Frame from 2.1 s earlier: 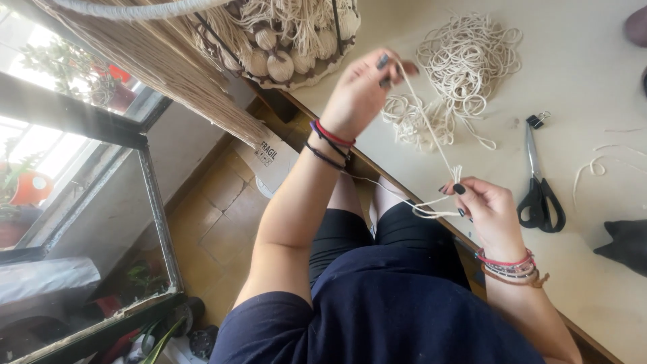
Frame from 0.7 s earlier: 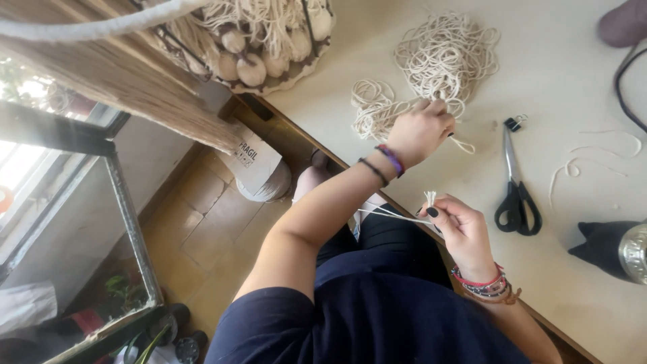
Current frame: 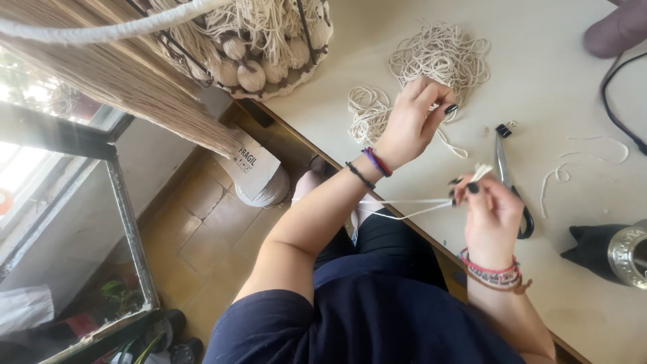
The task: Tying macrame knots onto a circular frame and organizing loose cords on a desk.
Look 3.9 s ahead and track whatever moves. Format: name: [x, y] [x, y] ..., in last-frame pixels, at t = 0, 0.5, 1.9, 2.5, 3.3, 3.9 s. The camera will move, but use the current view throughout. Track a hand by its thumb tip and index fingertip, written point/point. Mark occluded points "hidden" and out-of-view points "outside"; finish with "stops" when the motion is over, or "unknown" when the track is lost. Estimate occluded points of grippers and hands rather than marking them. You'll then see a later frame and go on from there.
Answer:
bundle of cream cords with aligned ends: [445, 202] [440, 214] [468, 180] [488, 197] [438, 203] [447, 213]
left hand: [450, 105]/[450, 103] [430, 131]/[426, 140] [434, 137]/[440, 153] [459, 191]/[464, 191] [436, 120]/[441, 122] [455, 141]/[457, 139]
right hand: [470, 180]/[456, 187] [466, 184]/[455, 188] [494, 142]/[481, 149] [525, 165]/[513, 173] [451, 174]/[439, 183] [460, 178]/[447, 187]

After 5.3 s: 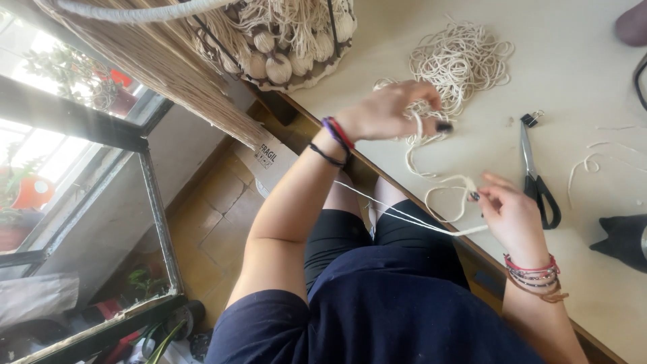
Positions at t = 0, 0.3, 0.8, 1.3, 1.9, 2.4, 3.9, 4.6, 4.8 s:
bundle of cream cords with aligned ends: [467, 231] [447, 205] [448, 215] [461, 233] [436, 210] [451, 205] [455, 182] [449, 190] [449, 189]
left hand: [440, 122]/[440, 109] [473, 145]/[478, 106] [436, 224]/[471, 197] [366, 208]/[364, 210] [451, 184]/[453, 178] [452, 120]/[453, 114] [476, 127]/[482, 115] [453, 136]/[455, 137] [447, 130]/[450, 132]
right hand: [479, 199]/[473, 197] [458, 180]/[443, 191] [465, 213]/[451, 213] [508, 204]/[497, 206] [448, 187]/[442, 200] [458, 180]/[448, 190] [484, 146]/[469, 154] [475, 152]/[461, 160] [476, 155]/[462, 163]

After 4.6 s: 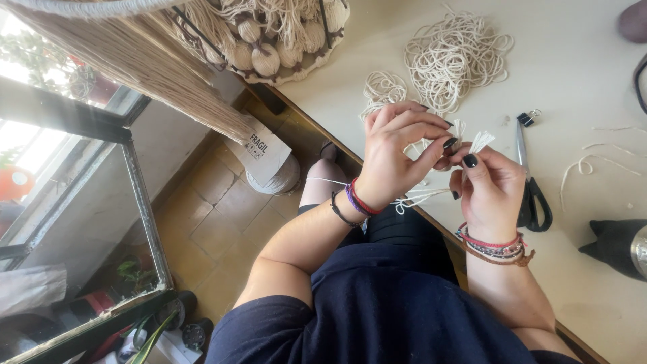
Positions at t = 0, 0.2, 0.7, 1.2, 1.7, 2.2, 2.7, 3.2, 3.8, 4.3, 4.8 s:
bundle of cream cords with aligned ends: [441, 192] [441, 191] [440, 191] [433, 192] [435, 192] [449, 179] [493, 189] [486, 213] [471, 212] [498, 215] [498, 219]
left hand: [447, 138]/[448, 140] [440, 132]/[443, 135] [438, 130]/[443, 128] [442, 140]/[448, 141] [452, 140]/[459, 149] [439, 139]/[475, 133] [425, 143]/[425, 148] [444, 100]/[439, 109] [430, 85]/[413, 107] [377, 77]/[371, 83] [420, 112]/[443, 96]
right hand: [468, 154]/[454, 161] [470, 157]/[455, 164] [464, 160]/[450, 170] [462, 159]/[447, 164] [456, 155]/[441, 163] [468, 158]/[457, 166] [560, 154]/[547, 166] [506, 180]/[494, 185] [485, 186]/[473, 197] [538, 183]/[524, 197] [538, 197]/[522, 205]

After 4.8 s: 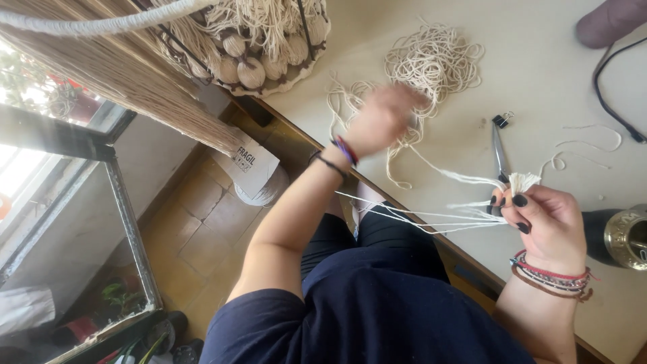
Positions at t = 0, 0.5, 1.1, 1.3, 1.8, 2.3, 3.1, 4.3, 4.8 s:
bundle of cream cords with aligned ends: [483, 218] [487, 223] [468, 232] [461, 208] [476, 227] [482, 234] [485, 225] [508, 202] [465, 199]
left hand: [404, 121]/[424, 104] [381, 102]/[397, 100] [403, 56]/[429, 50] [444, 115]/[449, 116] [381, 69]/[388, 68] [464, 187]/[480, 164] [335, 206]/[329, 193] [378, 184]/[375, 182] [354, 191]/[352, 198]
right hand: [519, 195]/[505, 204] [527, 196]/[512, 201] [483, 195]/[472, 196] [477, 168]/[469, 168] [498, 201]/[494, 219] [515, 213]/[499, 217] [562, 206]/[546, 213] [579, 179]/[566, 183] [523, 162]/[515, 168]

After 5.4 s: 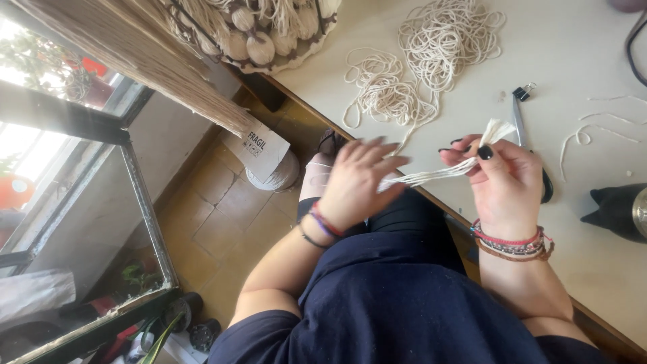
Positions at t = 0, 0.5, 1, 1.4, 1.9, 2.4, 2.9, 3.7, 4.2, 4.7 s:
bundle of cream cords with aligned ends: [450, 172] [455, 157] [433, 174] [422, 188] [450, 189] [460, 184] [462, 183] [467, 184] [475, 187] [482, 149]
small pile of cream cords: [386, 91] [386, 91] [386, 91] [386, 91] [385, 83] [423, 85] [408, 73] hidden hidden hidden
large pile of cream cords: [450, 38] [450, 38] [450, 38] [450, 38] [450, 38] [450, 38] [454, 34] [426, 70] [417, 54] [417, 54]
left hand: [402, 190]/[403, 162] [433, 179]/[439, 202] [437, 195]/[442, 159] [425, 181]/[424, 175] [366, 115]/[376, 103] [425, 74]/[432, 70] [444, 61]/[459, 25] [383, 100]/[395, 96] [446, 133]/[449, 133] [468, 102]/[465, 99]
right hand: [482, 149]/[472, 150] [474, 135]/[462, 138] [443, 174]/[436, 184] [431, 183]/[427, 190] [469, 163]/[460, 168] [481, 154]/[471, 163] [478, 156]/[469, 163] [494, 153]/[483, 162] [505, 156]/[493, 165] [511, 128]/[502, 126]

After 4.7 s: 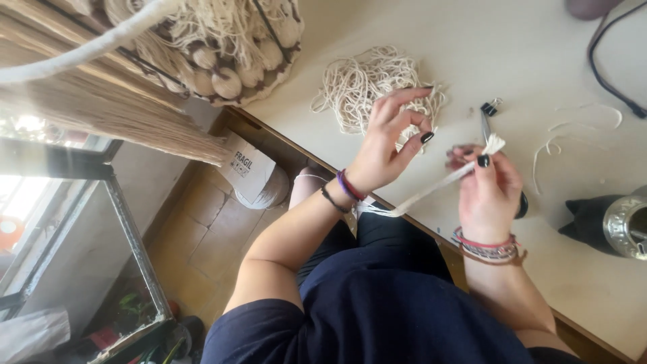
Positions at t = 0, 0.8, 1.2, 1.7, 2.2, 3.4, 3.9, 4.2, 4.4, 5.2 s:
bundle of cream cords with aligned ends: [450, 178] [397, 176] [449, 204] [422, 215] [422, 214] [431, 224] [428, 204] [411, 202] [409, 206] [427, 201]
left hand: [431, 135]/[428, 131] [408, 126]/[423, 119] [375, 118]/[372, 130] [419, 168]/[422, 168] [426, 155]/[432, 155] [385, 137]/[385, 139] [400, 150]/[399, 152] [406, 162]/[409, 150] [404, 159]/[405, 146] [406, 164]/[414, 164]
right hand: [476, 157]/[467, 156] [427, 136]/[421, 148] [479, 171]/[468, 176] [433, 185]/[424, 197] [434, 181]/[425, 190] [478, 215]/[466, 222] [453, 164]/[443, 176] [432, 160]/[423, 169] [421, 168]/[418, 184] [465, 181]/[460, 184]

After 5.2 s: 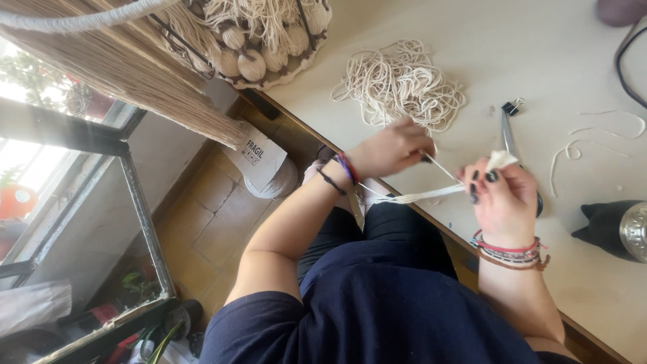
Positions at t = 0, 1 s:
bundle of cream cords with aligned ends: [445, 191] [441, 217]
left hand: [425, 156]/[432, 156] [335, 59]/[346, 73]
right hand: [485, 173]/[480, 176] [455, 191]/[447, 192]

